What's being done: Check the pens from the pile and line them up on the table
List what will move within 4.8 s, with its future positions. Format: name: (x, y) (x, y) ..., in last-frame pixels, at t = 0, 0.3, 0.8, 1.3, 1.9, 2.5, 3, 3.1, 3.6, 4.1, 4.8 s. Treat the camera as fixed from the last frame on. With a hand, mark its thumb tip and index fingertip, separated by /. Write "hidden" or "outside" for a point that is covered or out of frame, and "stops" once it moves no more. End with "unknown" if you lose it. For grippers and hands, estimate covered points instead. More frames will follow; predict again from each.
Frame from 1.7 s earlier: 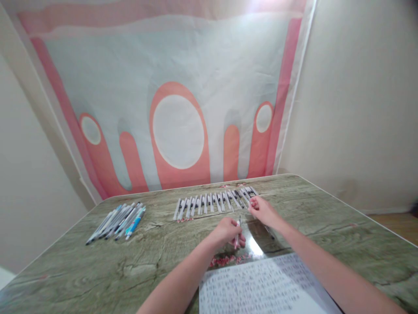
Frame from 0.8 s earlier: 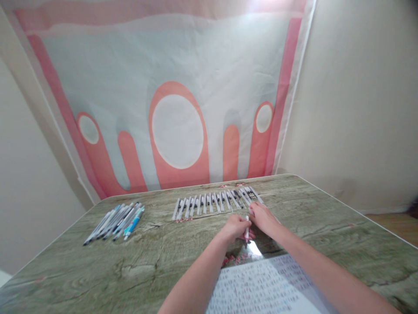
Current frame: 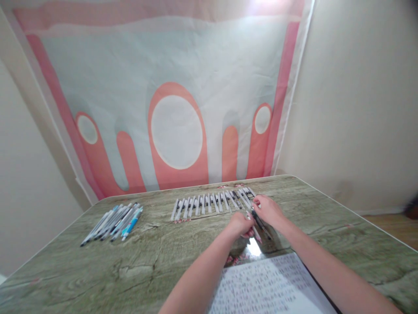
blue grip pen: (131, 225) (131, 225) (131, 225) (125, 227) (188, 211) (221, 218) stops
left hand: (255, 221)/(254, 232) (252, 216)/(253, 230) (204, 209)/(204, 213) (140, 219)/(135, 219) (187, 201)/(193, 202) (215, 213)/(220, 210) (214, 214)/(217, 216) (215, 213)/(218, 211) (215, 214)/(216, 216) (216, 214)/(217, 213) (218, 216)/(218, 216)
right hand: (255, 204)/(254, 203) (254, 205)/(253, 205) (235, 228)/(233, 229) (230, 235)/(227, 236) (228, 234)/(227, 236) (231, 224)/(229, 232) stops

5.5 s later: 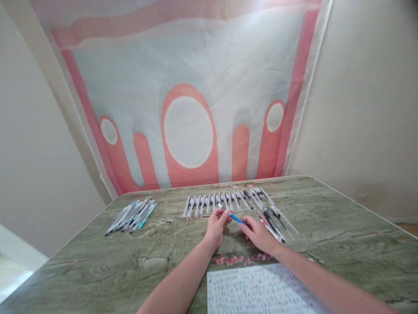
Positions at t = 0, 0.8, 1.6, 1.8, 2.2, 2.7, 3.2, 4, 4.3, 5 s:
blue grip pen: (234, 217) (234, 218) (234, 219) (233, 219) (235, 221) (233, 219) (236, 221) (239, 218) (239, 218) (247, 219)
clear pen barrel with white end: hidden hidden hidden hidden hidden hidden hidden (209, 209) (222, 211) (211, 205)
left hand: (227, 213)/(227, 214) (227, 213)/(226, 214) (228, 212)/(226, 214) (227, 213)/(226, 215) (227, 213)/(226, 215) (227, 212)/(225, 215) (224, 210)/(221, 212) (213, 207)/(213, 209) (227, 212)/(224, 213) (216, 205)/(211, 207)
right hand: (241, 225)/(240, 226) (242, 223)/(240, 228) (241, 223)/(242, 233) (240, 226)/(242, 230) (239, 228)/(242, 228) (240, 226)/(241, 230) (241, 227)/(240, 224) (242, 225)/(240, 224) (242, 224)/(240, 223) (249, 223)/(252, 224)

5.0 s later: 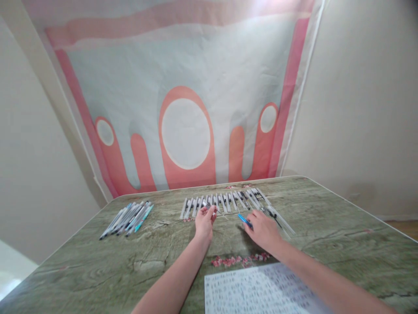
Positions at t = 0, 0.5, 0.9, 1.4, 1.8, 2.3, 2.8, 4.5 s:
blue grip pen: (244, 220) (253, 222) (256, 223) (260, 224) stops
clear pen barrel with white end: (208, 206) (215, 208) (223, 211) (225, 213) (216, 208) (227, 212) (247, 213) (255, 204)
thin dark pen refill: (223, 215) (225, 218) (233, 224) (236, 225) (241, 227) (248, 227) hidden (252, 234)
left hand: (213, 207)/(208, 209) (222, 212)/(217, 212) (228, 216)/(223, 215) (231, 217)/(226, 217) (222, 211)/(217, 212) (234, 217)/(228, 216) (255, 220)/(247, 217) (243, 216)/(239, 210)
right hand: (246, 223)/(249, 225) (259, 224)/(258, 222) (242, 227)/(243, 228) (241, 232)/(242, 235) (244, 233)/(244, 232) (255, 226)/(252, 222) (251, 215)/(251, 221) (257, 209)/(254, 195)

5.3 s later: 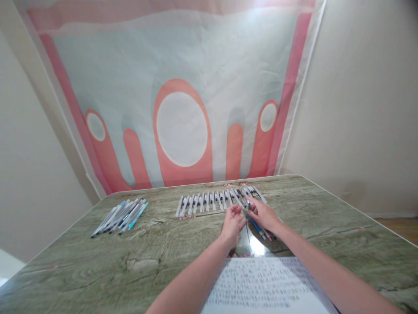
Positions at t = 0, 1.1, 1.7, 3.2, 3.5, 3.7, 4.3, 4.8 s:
mint green pen: (138, 215) (138, 215) (138, 215) (138, 214) (162, 201) (200, 205) (239, 222) (236, 233)
left hand: (243, 217)/(238, 207) (243, 217)/(236, 208) (243, 217)/(236, 207) (146, 213)/(144, 216) (164, 203)/(164, 204) (203, 203)/(204, 203) (241, 225)/(240, 227) (242, 226)/(242, 232)
right hand: (251, 211)/(247, 199) (252, 212)/(246, 203) (254, 212)/(245, 212) (253, 214)/(246, 214) (255, 211)/(247, 210) (255, 209)/(249, 207) (244, 210)/(246, 218) (244, 210)/(245, 217)

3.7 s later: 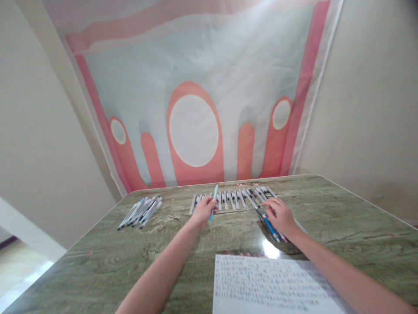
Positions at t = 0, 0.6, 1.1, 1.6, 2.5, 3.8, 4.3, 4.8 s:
mint green pen: (214, 202) (253, 220) (250, 230) (250, 231) (248, 230) (247, 212) (247, 216) (243, 212)
left hand: (216, 201)/(217, 201) (255, 224)/(253, 226) (256, 224)/(256, 230) (254, 221)/(260, 229) (253, 223)/(253, 228) (243, 206)/(247, 204) (242, 207)/(242, 204) (237, 206)/(237, 205)
right hand: (269, 208)/(262, 206) (257, 209)/(260, 216) (258, 209)/(258, 215) (258, 207)/(258, 215) (256, 209)/(256, 214) (248, 216)/(242, 218) (248, 224)/(251, 225) (249, 217)/(250, 223)

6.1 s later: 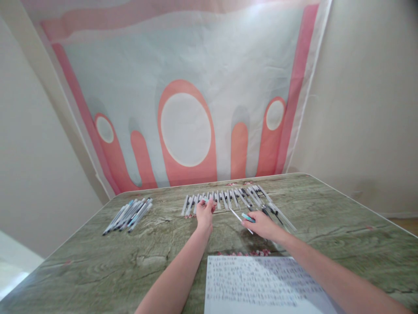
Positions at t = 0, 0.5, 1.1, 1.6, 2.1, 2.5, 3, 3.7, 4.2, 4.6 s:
mint green pen: (248, 218) (250, 220) (253, 212) (252, 214) (251, 218) (250, 218) (253, 225) (248, 227) stops
white pen refill: (240, 221) (245, 220) (250, 227) (250, 227) (250, 227) (248, 225) (251, 225) hidden hidden hidden
mint green pen barrel: (205, 201) (234, 213) (246, 222) stops
left hand: (213, 199)/(209, 200) (244, 219)/(237, 209) (241, 214)/(238, 212) (247, 227)/(244, 218) (246, 228)/(244, 220) (245, 226)/(244, 221) (248, 228)/(248, 223) (156, 209)/(156, 205) (148, 213)/(146, 210) (148, 213)/(149, 213)
right hand: (244, 222)/(248, 228) (250, 222)/(253, 228) (252, 214)/(253, 217) (257, 216)/(255, 213) (256, 224)/(254, 221) (251, 222)/(251, 220) (254, 218)/(251, 219) (240, 237)/(235, 238) unknown

